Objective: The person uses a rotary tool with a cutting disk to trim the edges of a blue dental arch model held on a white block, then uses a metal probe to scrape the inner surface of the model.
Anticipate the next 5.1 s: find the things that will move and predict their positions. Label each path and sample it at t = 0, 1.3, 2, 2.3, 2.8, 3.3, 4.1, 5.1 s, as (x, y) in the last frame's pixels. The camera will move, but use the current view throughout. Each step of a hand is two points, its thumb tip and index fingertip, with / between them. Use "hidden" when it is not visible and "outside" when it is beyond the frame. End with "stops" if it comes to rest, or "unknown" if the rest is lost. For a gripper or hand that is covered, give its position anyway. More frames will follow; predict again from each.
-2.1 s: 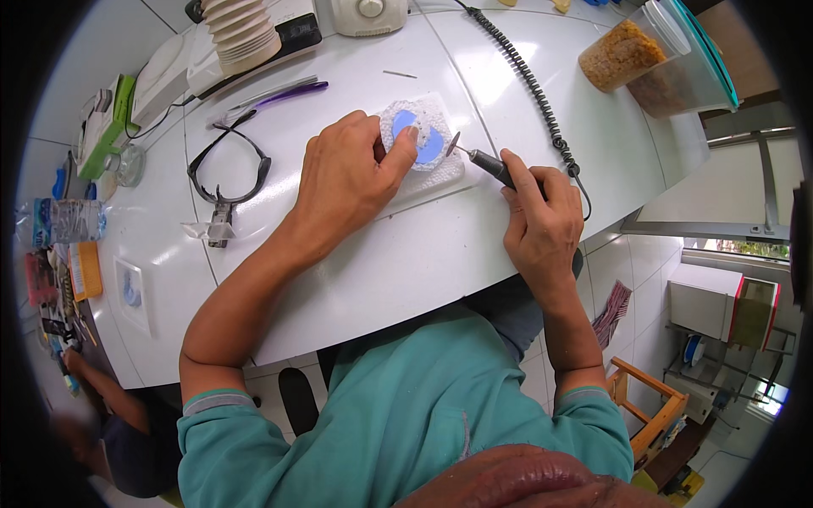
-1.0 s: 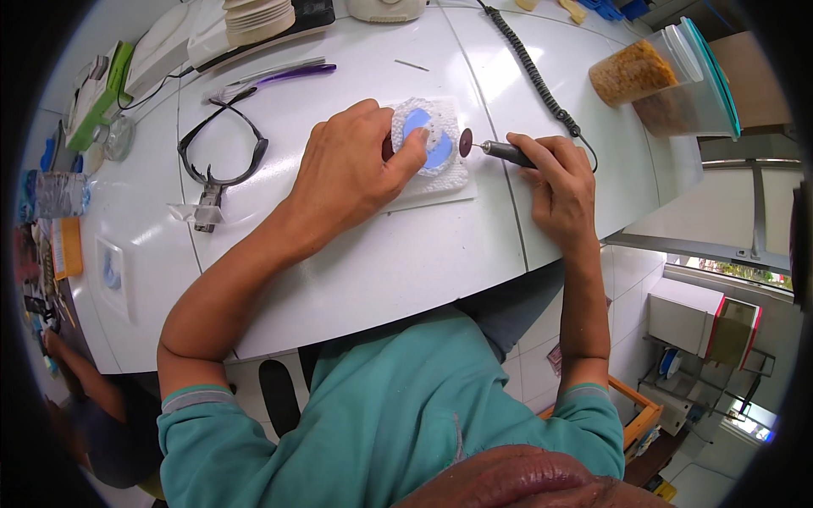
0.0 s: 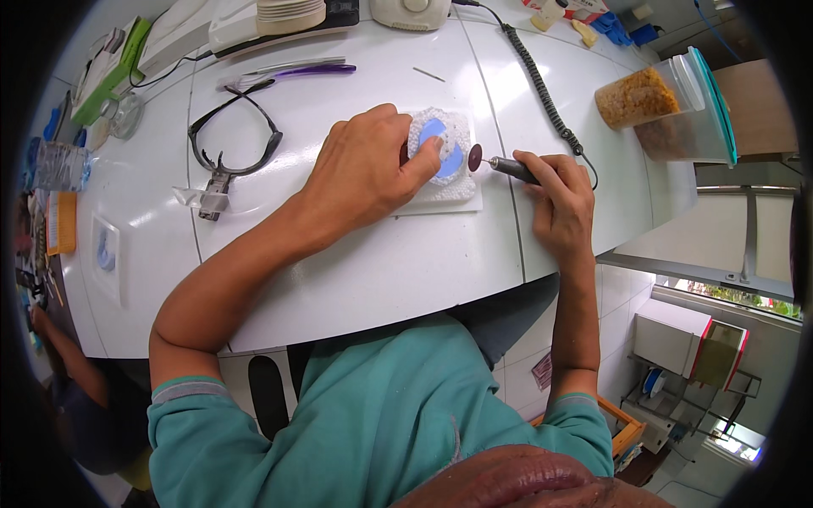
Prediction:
rotary handpiece with cutting disk: (513, 168) (523, 179) (505, 191) (502, 189) (503, 189) (528, 182) (521, 204) (519, 206)
round cut-out blue dental model: (436, 146) (426, 164) (419, 167) (421, 169) (424, 170) (436, 159) (445, 160) (445, 167)
left hand: (433, 146)/(393, 153) (382, 163)/(410, 143) (379, 161)/(401, 144) (381, 162)/(403, 146) (388, 160)/(408, 146) (395, 156)/(415, 137) (434, 167)/(418, 144) (430, 174)/(420, 148)
right hand: (535, 186)/(521, 153) (545, 195)/(530, 163) (525, 206)/(517, 176) (524, 203)/(513, 174) (524, 201)/(513, 173) (540, 205)/(538, 168) (530, 226)/(534, 193) (529, 226)/(530, 194)

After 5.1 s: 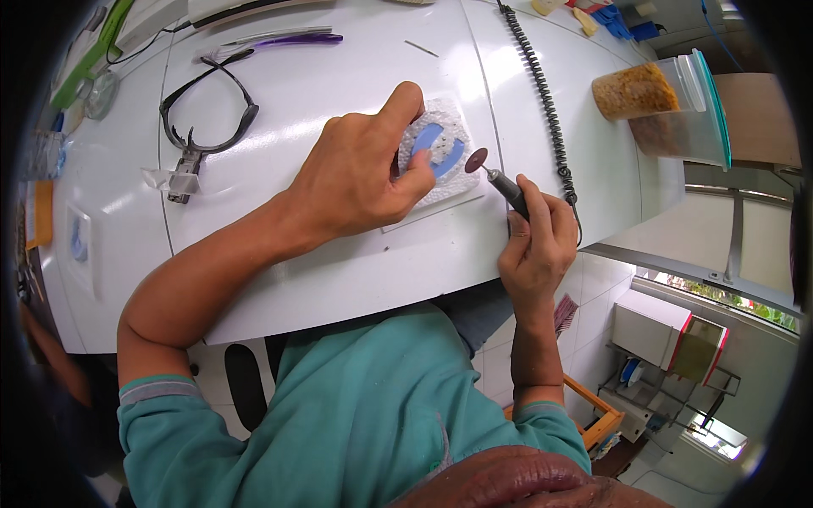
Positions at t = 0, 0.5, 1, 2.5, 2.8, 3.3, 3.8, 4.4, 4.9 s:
rotary handpiece with cutting disk: (508, 192) (506, 191) (526, 189) (546, 163) (545, 164) (544, 163) (532, 191) (490, 187) (552, 202)
round cut-out blue dental model: (433, 147) (433, 147) (431, 126) (465, 142) (383, 124) (105, 163) stops
white square plastic form with hole: (442, 189) (442, 189) (442, 189) (442, 189) (442, 189) (442, 189) (442, 189) (447, 140) (441, 133)
white square form with blue dental arch: (80, 248) (80, 248) (80, 248) (80, 248) (80, 248) (80, 248) (80, 245) (80, 242) (81, 209)
left hand: (416, 155)/(407, 126) (418, 155)/(408, 125) (414, 138)/(403, 112) (413, 141)/(413, 150) (327, 145)/(298, 169) (108, 171)/(103, 168) (94, 200)/(82, 187) (93, 264)/(90, 268) (104, 298)/(105, 292)
right hand: (518, 213)/(521, 180) (520, 214)/(520, 179) (528, 212)/(538, 176) (546, 187)/(561, 159) (549, 188)/(561, 158) (548, 186)/(559, 156) (518, 189)/(534, 152) (490, 178)/(481, 149) (532, 182)/(552, 155)

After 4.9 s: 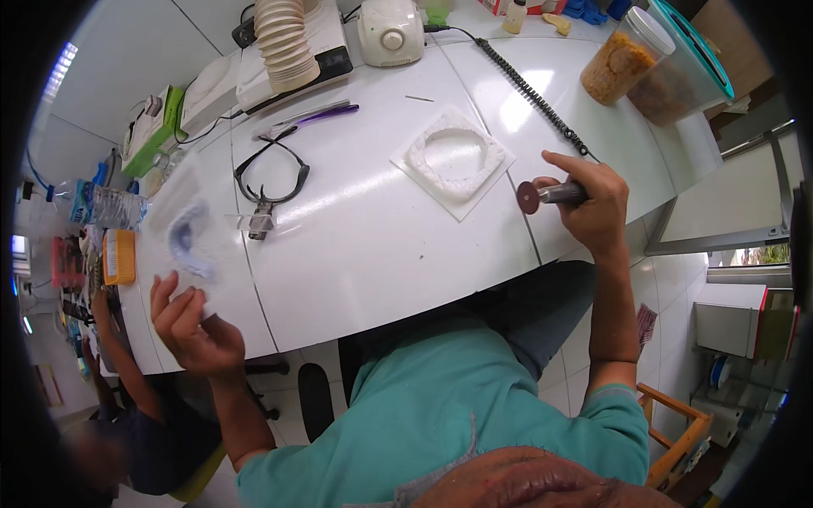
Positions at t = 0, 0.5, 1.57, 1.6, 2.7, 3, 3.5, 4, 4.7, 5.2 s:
rotary handpiece with cutting disk: (563, 193) (521, 151) (583, 172) (583, 171) (527, 198) (521, 193) (553, 194) (539, 184) (492, 164) (516, 140)
white square plastic form with hole: (452, 160) (469, 133) (495, 108) stops
white square form with blue dental arch: (185, 229) (383, 217) (461, 172) (461, 172) (422, 161) (415, 175) (403, 168) (401, 176) (383, 169) (387, 165)
left hand: (195, 301)/(197, 294) (342, 242)/(347, 245) (402, 153)/(426, 168) (402, 153)/(427, 168) (400, 176)/(416, 145) (394, 169)/(411, 143) (402, 169)/(408, 141) (386, 148)/(404, 138) (382, 159)/(387, 135) (385, 151)/(380, 146)
right hand: (542, 181)/(548, 150) (511, 156)/(504, 128) (527, 163)/(523, 138) (527, 163)/(523, 139) (517, 185)/(491, 140) (507, 183)/(481, 144) (512, 198)/(552, 173) (517, 182)/(536, 162) (484, 169)/(494, 155) (501, 140)/(510, 128)

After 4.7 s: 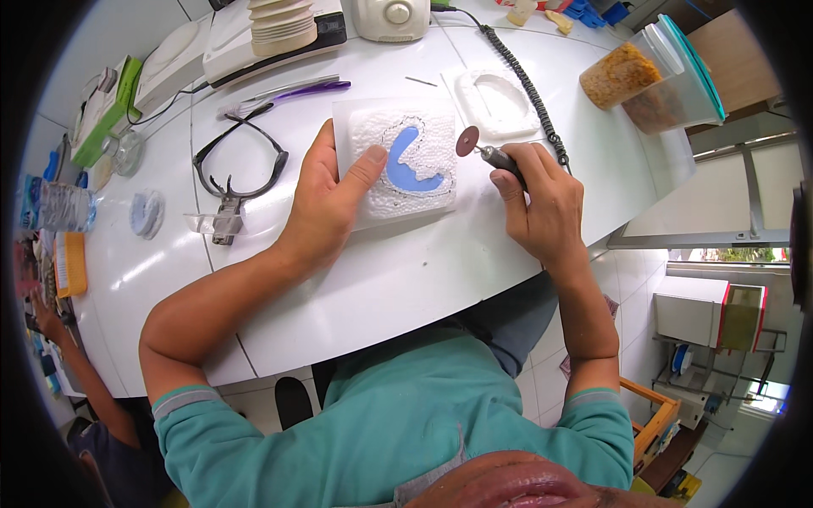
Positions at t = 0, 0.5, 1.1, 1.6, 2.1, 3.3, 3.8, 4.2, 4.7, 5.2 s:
rotary handpiece with cutting disk: (503, 163) (532, 139) (500, 151) (497, 172) (493, 169) stops
white square form with blue dental arch: (399, 161) (402, 156) (410, 164) (413, 174) stops
left hand: (385, 148)/(386, 120) (388, 138)/(377, 131) (397, 147)/(399, 130) (393, 165)/(408, 159) (390, 162)/(405, 158) (390, 167)/(405, 167) (393, 158)/(405, 159) stops
right hand: (495, 168)/(505, 153) (516, 139)/(526, 126) (493, 161)/(504, 132) (481, 185)/(498, 151) (480, 182)/(495, 150) (479, 186)/(492, 155) (479, 181)/(494, 148) stops

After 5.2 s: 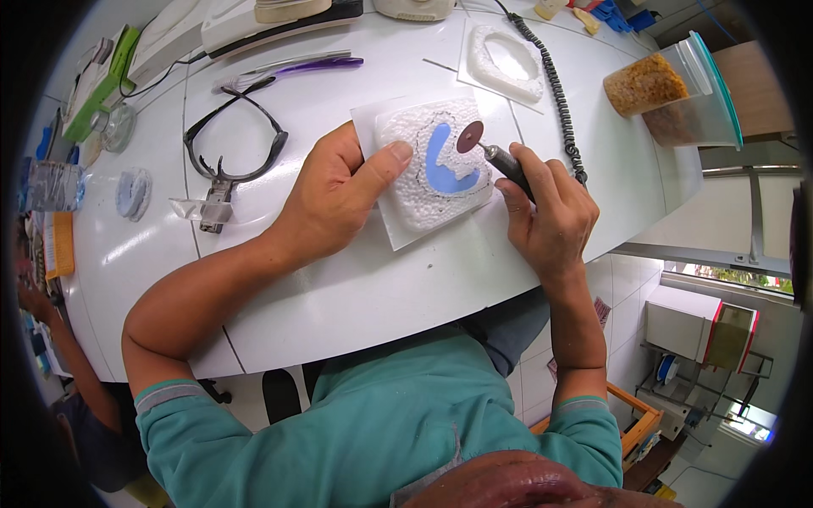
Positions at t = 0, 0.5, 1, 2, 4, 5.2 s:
rotary handpiece with cutting disk: (507, 166) (504, 165) (501, 167) (500, 167) (513, 181) (512, 182)
left hand: (401, 154)/(415, 145) (401, 155)/(418, 146) (405, 149)/(417, 151) (404, 146)/(414, 152) (413, 167)/(427, 103) (415, 167)/(427, 106)
right hand: (493, 179)/(513, 147) (492, 179)/(510, 148) (489, 182)/(508, 149) (489, 182)/(508, 147) (502, 193)/(519, 161) (503, 195)/(519, 165)

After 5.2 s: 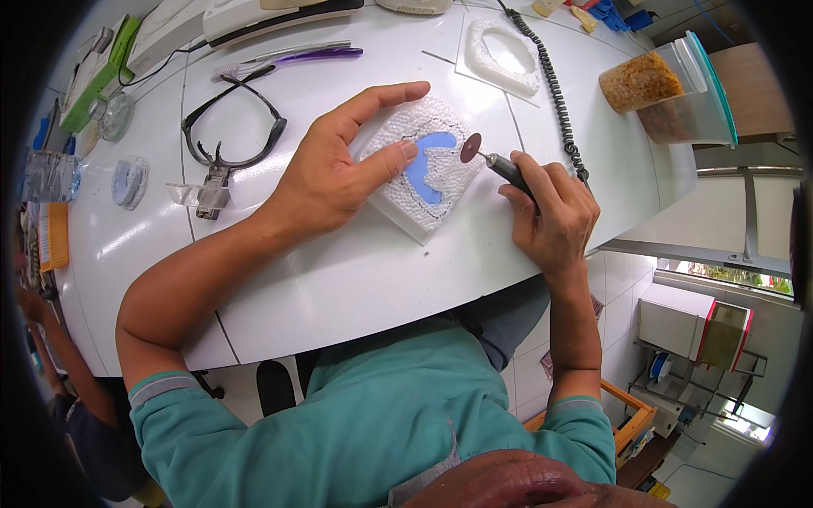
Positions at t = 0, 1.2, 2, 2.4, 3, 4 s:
rotary handpiece with cutting disk: (508, 173) (509, 173) (509, 174) (549, 170) (503, 191) (495, 185)
white square form with blue dental arch: (420, 165) (421, 165) (421, 166) (425, 144) (401, 142) (398, 137)
left hand: (414, 154)/(426, 95) (414, 153)/(427, 95) (414, 154)/(427, 95) (415, 158)/(412, 71) (393, 103)/(377, 66) (387, 100)/(374, 68)
right hand: (499, 186)/(515, 156) (500, 185)/(517, 156) (500, 185)/(517, 156) (528, 174)/(548, 148) (489, 202)/(509, 167) (483, 198)/(502, 164)

